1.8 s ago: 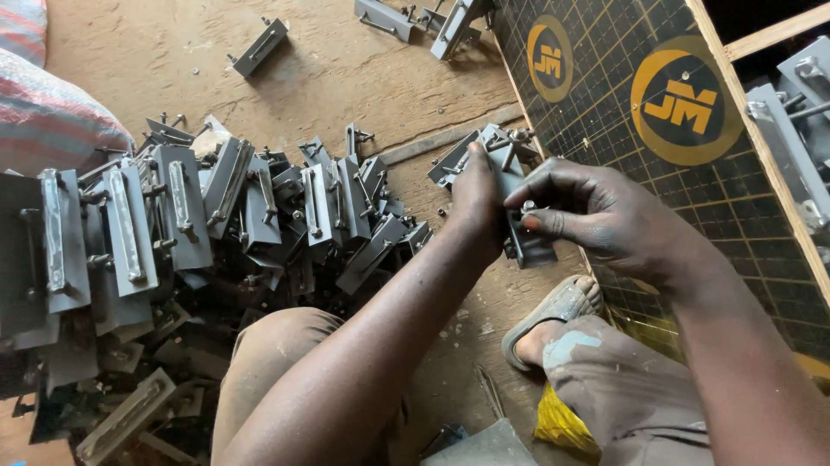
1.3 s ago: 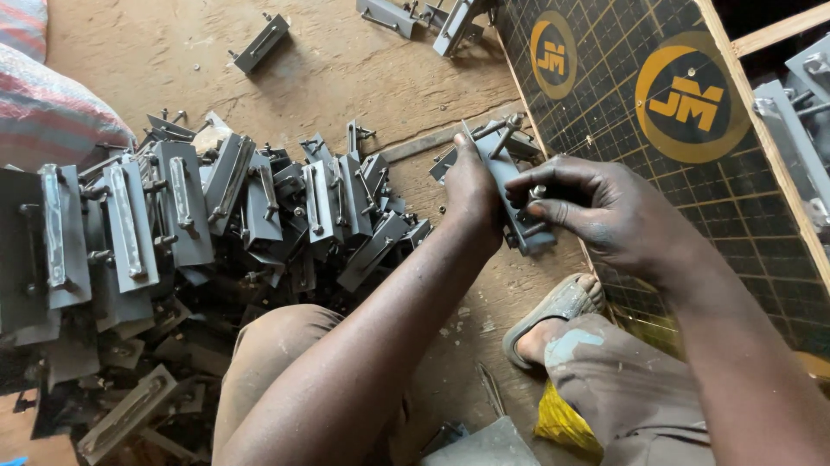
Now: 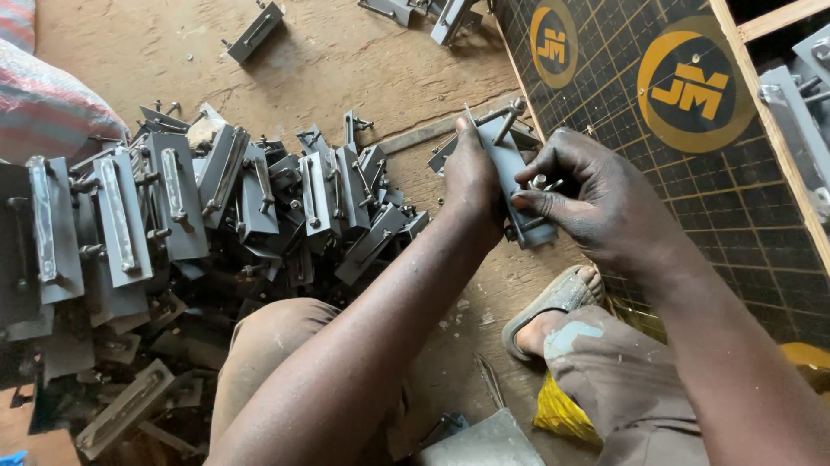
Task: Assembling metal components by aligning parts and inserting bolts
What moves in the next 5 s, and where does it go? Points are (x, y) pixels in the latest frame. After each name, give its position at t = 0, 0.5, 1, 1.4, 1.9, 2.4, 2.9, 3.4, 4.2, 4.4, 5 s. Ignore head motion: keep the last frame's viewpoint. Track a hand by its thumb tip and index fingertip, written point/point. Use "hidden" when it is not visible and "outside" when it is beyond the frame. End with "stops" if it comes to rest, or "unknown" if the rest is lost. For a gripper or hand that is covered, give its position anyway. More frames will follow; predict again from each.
grey metal angle bracket with bolts: (514, 179) (509, 177) (506, 178) (510, 178) (510, 177) (508, 176) (495, 154) (502, 159) stops
left hand: (457, 122)/(509, 144) (454, 121)/(503, 145) (454, 126)/(497, 147) (461, 125)/(506, 148) (459, 123)/(506, 146) (452, 123)/(497, 145) (428, 111)/(507, 113) (448, 112)/(506, 115) (459, 120)/(512, 126) (460, 121)/(507, 130) (457, 122)/(491, 126)
right hand: (517, 197)/(522, 186) (517, 194)/(506, 188) (523, 197)/(501, 181) (505, 207)/(532, 193) (511, 202)/(530, 189) (527, 192)/(510, 165) (556, 170)/(528, 146) (532, 191)/(526, 163) (535, 180)/(530, 176) (527, 178)/(518, 174) (530, 189)/(510, 153)

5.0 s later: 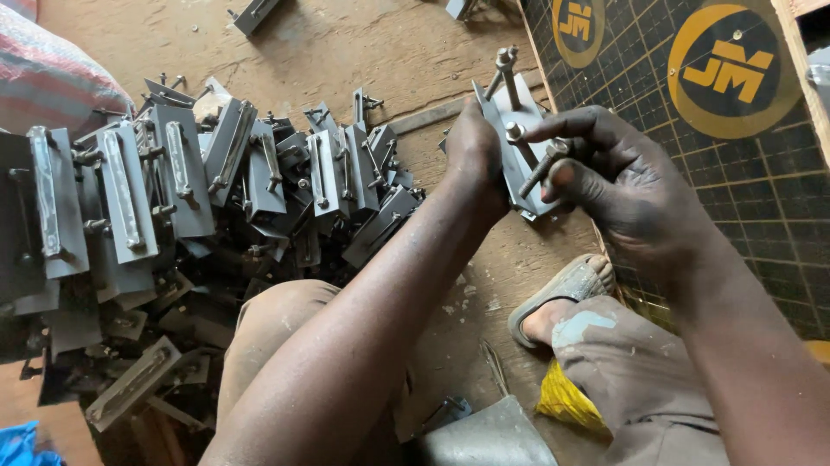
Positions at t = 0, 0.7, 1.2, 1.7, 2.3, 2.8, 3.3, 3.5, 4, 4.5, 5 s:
grey metal angle bracket with bolts: (521, 148) (526, 148) (510, 128) (447, 247) (449, 339) (439, 354) (446, 344) (446, 347) (443, 342) (446, 344) (449, 355)
left hand: (474, 102)/(509, 107) (475, 97)/(521, 106) (445, 77)/(505, 90) (408, 193)/(458, 205) (410, 304)/(454, 310) (405, 322)/(444, 328) (395, 316)/(454, 324) (398, 321)/(454, 327) (391, 317)/(449, 311) (395, 313)/(452, 319) (406, 309)/(447, 329)
right hand: (555, 174)/(533, 135) (535, 171)/(563, 161) (539, 140)/(551, 143) (474, 297)/(470, 275) (480, 442)/(473, 413) outside/(467, 459) outside outside (642, 445)/(640, 445) outside outside

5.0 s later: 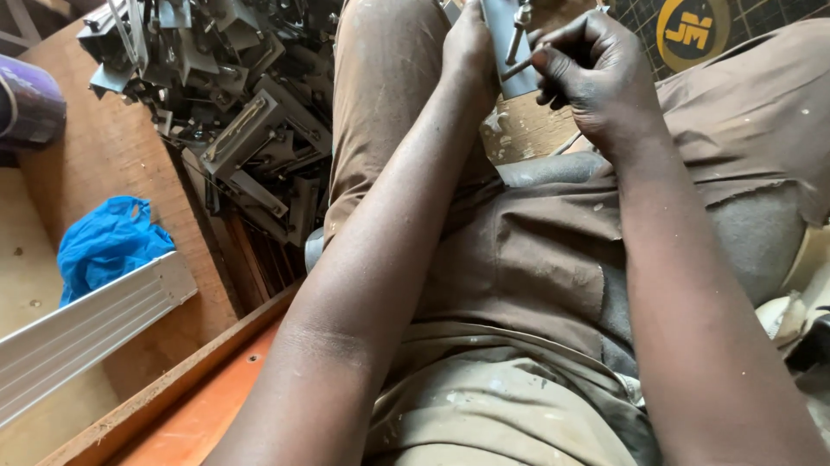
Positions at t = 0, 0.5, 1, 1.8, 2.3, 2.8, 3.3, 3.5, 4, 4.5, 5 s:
right hand: (529, 53)/(545, 50) (549, 28)/(539, 45) (530, 66)/(527, 42) (524, 52)/(540, 63) (526, 58)/(529, 50) (521, 70)/(537, 64) (521, 57)/(536, 69) (531, 47)/(538, 60) (519, 69)/(531, 45) (548, 26)/(545, 59) (533, 43)/(552, 59)

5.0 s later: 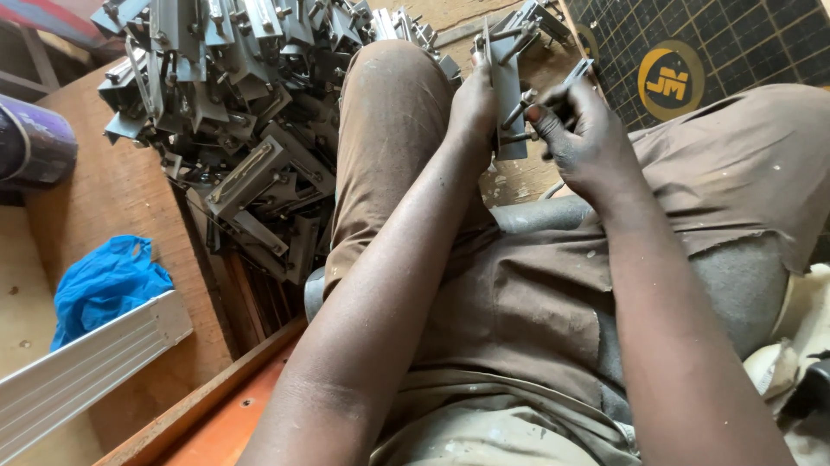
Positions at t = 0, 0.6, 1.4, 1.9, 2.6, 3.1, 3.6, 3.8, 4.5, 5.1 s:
grey metal angle bracket with bolts: (507, 93) (526, 101) (523, 102) (522, 96) (540, 112) (545, 118) stops
left hand: (475, 48)/(511, 76) (509, 56)/(532, 78) (509, 56)/(530, 78) (502, 49)/(528, 65) (545, 52)/(552, 67) (553, 61)/(572, 87) (538, 52)/(568, 91) (538, 50)/(571, 93) (548, 54)/(576, 110) (547, 54)/(574, 103)
right hand: (525, 106)/(543, 117) (518, 122)/(543, 123) (513, 125)/(541, 127) (553, 88)/(549, 110) (576, 86)/(583, 59) (567, 75)/(603, 81) (631, 45)/(621, 57) (634, 61)/(633, 48) (604, 60)/(615, 65) (630, 55)/(618, 73)

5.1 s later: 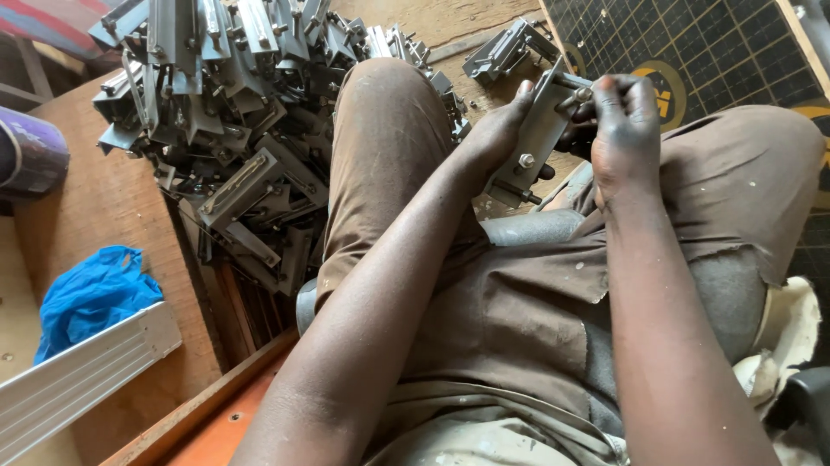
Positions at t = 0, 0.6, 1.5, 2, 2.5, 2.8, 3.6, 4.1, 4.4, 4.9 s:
grey metal angle bracket with bolts: (534, 136) (534, 137) (451, 60) (180, 168) (216, 185) (216, 177) (217, 162) stops
grey metal angle bracket with bolts: (561, 94) (561, 94) (561, 94) (561, 94) (561, 94) (561, 94) (561, 94) (561, 94) (556, 106) outside
left hand: (531, 76)/(558, 122) (539, 76)/(551, 114) (398, 30)/(452, 39) (161, 140)/(171, 170) (218, 168)/(173, 192) (227, 168)/(187, 185) outside outside outside outside
right hand: (609, 78)/(598, 94) (609, 71)/(598, 112) (553, 90)/(544, 110) (506, 105)/(511, 95) (508, 107)/(513, 102) (507, 121)/(513, 114) (577, 0)/(576, 8) (540, 109)/(541, 110) (536, 126)/(542, 127) (551, 6)/outside

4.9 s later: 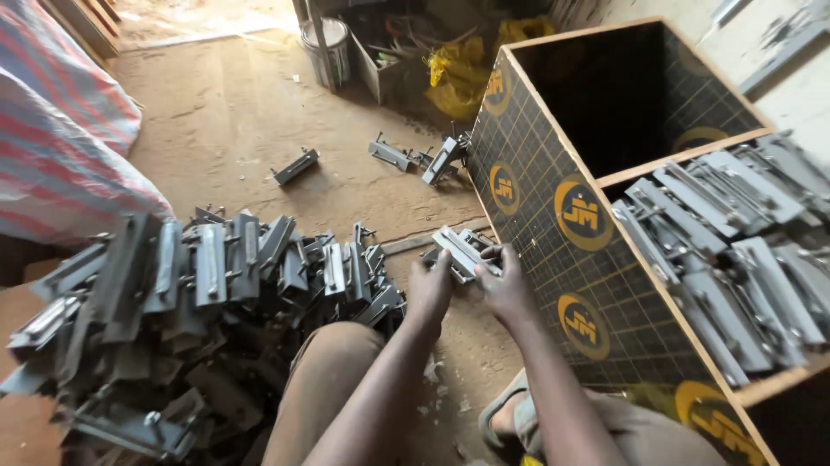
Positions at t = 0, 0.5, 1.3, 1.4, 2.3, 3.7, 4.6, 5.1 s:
grey metal angle bracket with bolts: (464, 254) (415, 359) (413, 351) (412, 352) (413, 351) (411, 353) (421, 352) (421, 360)
left hand: (448, 252)/(435, 267) (411, 310)/(408, 321) (395, 301)/(408, 316) (393, 301)/(407, 317) (392, 304)/(408, 319) (383, 304)/(403, 316) (398, 306)/(417, 313) (393, 314)/(416, 317)
right hand: (475, 269)/(482, 258) (462, 377)/(465, 366) (452, 340)/(459, 355) (450, 337)/(454, 337) (451, 341)/(457, 355) (450, 349)/(462, 355) (446, 368)/(450, 355) (452, 386)/(450, 374)

